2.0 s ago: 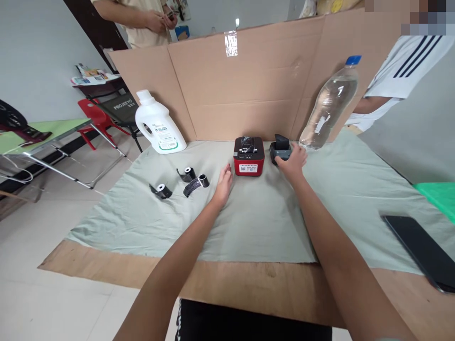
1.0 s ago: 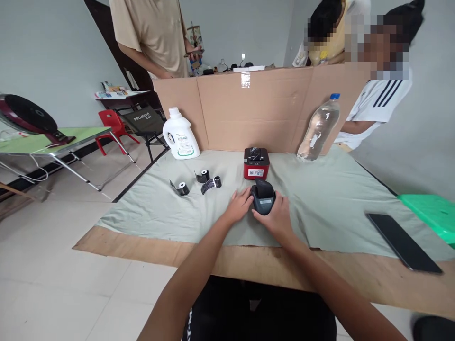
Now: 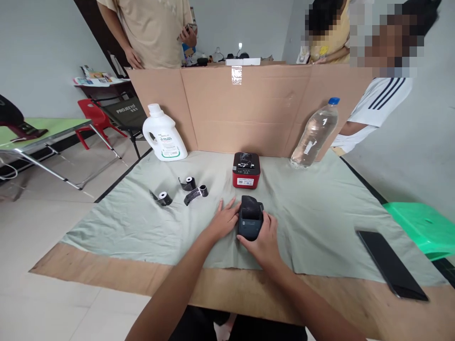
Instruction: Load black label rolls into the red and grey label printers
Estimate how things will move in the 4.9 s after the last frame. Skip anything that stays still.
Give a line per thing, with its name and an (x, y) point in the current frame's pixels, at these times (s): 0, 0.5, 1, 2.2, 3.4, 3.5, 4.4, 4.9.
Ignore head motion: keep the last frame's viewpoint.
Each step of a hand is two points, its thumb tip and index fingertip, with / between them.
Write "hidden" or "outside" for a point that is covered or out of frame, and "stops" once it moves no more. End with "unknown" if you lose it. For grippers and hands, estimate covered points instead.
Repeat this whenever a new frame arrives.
left hand: (237, 214)/(246, 204) (236, 214)/(245, 204) (237, 215)/(245, 207) (240, 217)/(242, 200) (245, 220)/(246, 220) (246, 221)/(246, 220) (249, 222)/(251, 221) (249, 220)/(251, 222)
right hand: (241, 233)/(261, 210) (239, 236)/(259, 209) (239, 235)/(258, 207) (248, 227)/(263, 206) (259, 204)/(258, 195) (254, 205)/(256, 195) (257, 212)/(258, 215) (260, 209)/(265, 223)

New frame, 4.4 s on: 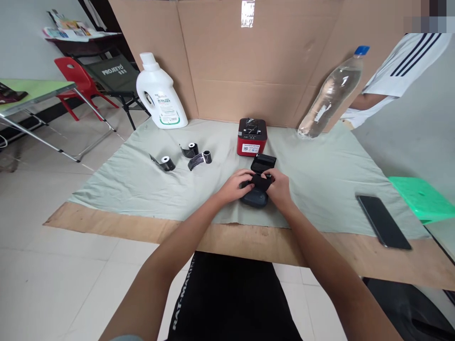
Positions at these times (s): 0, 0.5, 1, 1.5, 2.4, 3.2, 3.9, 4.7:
thin black label roll with white core: hidden (261, 180) (258, 177) (254, 175) (245, 170) (241, 162) (241, 161) (238, 164)
left hand: (254, 184)/(257, 185) (255, 182)/(256, 185) (253, 184)/(250, 189) (251, 193)/(251, 194) (244, 172)/(243, 167) (240, 168)/(239, 156) (241, 168)/(240, 157) (238, 169)/(238, 162)
right hand: (263, 176)/(263, 179) (267, 171)/(271, 185) (262, 169)/(267, 183) (259, 186)/(256, 185) (249, 173)/(248, 171) (243, 165)/(241, 161) (243, 163)/(240, 155) (239, 167)/(238, 164)

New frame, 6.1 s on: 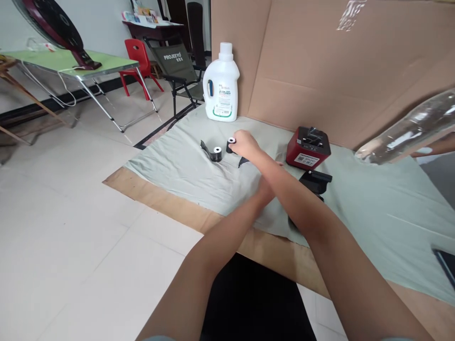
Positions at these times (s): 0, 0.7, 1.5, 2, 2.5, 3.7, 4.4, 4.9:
grey label printer: (310, 191) (310, 191) (310, 191) (310, 191) (310, 191) (310, 191) (334, 221) (333, 220)
thin black label roll with white core: hidden hidden (212, 165) (282, 180) (311, 191) (312, 197) (317, 203) hidden
thick black label roll: (216, 153) (215, 155) (229, 156) stops
left hand: (287, 176)/(282, 166) (293, 176)/(289, 167) (291, 178)/(292, 173) unknown
right hand: (233, 147)/(232, 145) (215, 148)/(216, 146) (219, 169)/(213, 170) (284, 189)/(278, 167) (319, 199)/(299, 176) (318, 199)/(319, 201) (321, 189)/(315, 186) unknown

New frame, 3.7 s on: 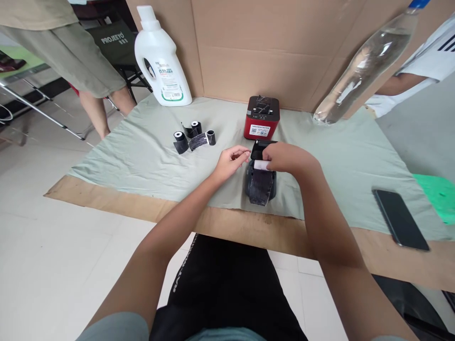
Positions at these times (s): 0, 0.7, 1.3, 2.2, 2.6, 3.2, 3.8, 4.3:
grey label printer: (262, 184) (261, 182) (261, 181) (260, 181) (260, 179) (284, 160) (313, 137) (307, 140)
left hand: (253, 154)/(251, 155) (260, 183)/(260, 174) (258, 174)/(261, 175) (252, 172)/(259, 158) (245, 163)/(254, 158) (259, 209)/(270, 192) (250, 137)/(253, 127) (247, 120)/(250, 109)
right hand: (266, 166)/(268, 169) (266, 156)/(263, 154) unknown

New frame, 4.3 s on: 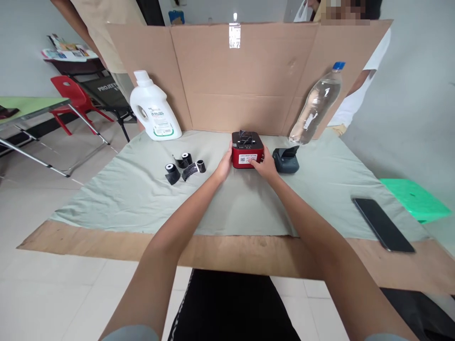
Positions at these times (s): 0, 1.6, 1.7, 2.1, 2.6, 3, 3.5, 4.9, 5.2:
red label printer: (247, 151) (249, 189) stops
left hand: (231, 147)/(233, 137) (232, 188)/(233, 171) (232, 188)/(232, 167) (232, 189)/(228, 166) (232, 190)/(229, 164) (232, 192)/(230, 166) (231, 190)/(238, 174) (237, 206)/(248, 202) (221, 192)/(230, 185)
right hand: (249, 161)/(257, 142) (263, 205)/(269, 188) (265, 203)/(269, 187) (264, 202)/(268, 186) (264, 204)/(263, 184) (265, 196)/(264, 181) (266, 157)/(263, 153) (250, 187)/(250, 187) (253, 185)/(248, 181)

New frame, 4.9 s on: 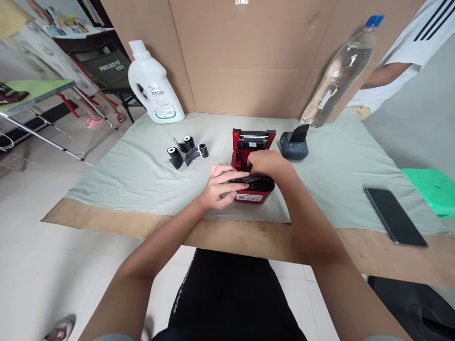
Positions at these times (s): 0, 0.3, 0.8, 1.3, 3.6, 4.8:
thick black label roll: (175, 157) (175, 157) (175, 157) (175, 157) (167, 151) (240, 157)
slim black label roll: hidden (247, 167) (223, 162) (219, 154) (213, 137) (213, 137)
left hand: (237, 192)/(249, 188) (220, 177)/(231, 171) (212, 164)/(221, 161) (218, 164)/(217, 151) (224, 164)/(220, 169) (226, 181)/(227, 156)
right hand: (252, 174)/(252, 174) (256, 171)/(251, 167) (227, 167)/(223, 163) (225, 157)/(221, 153) (171, 149)/(171, 150) (249, 159)/(242, 162)

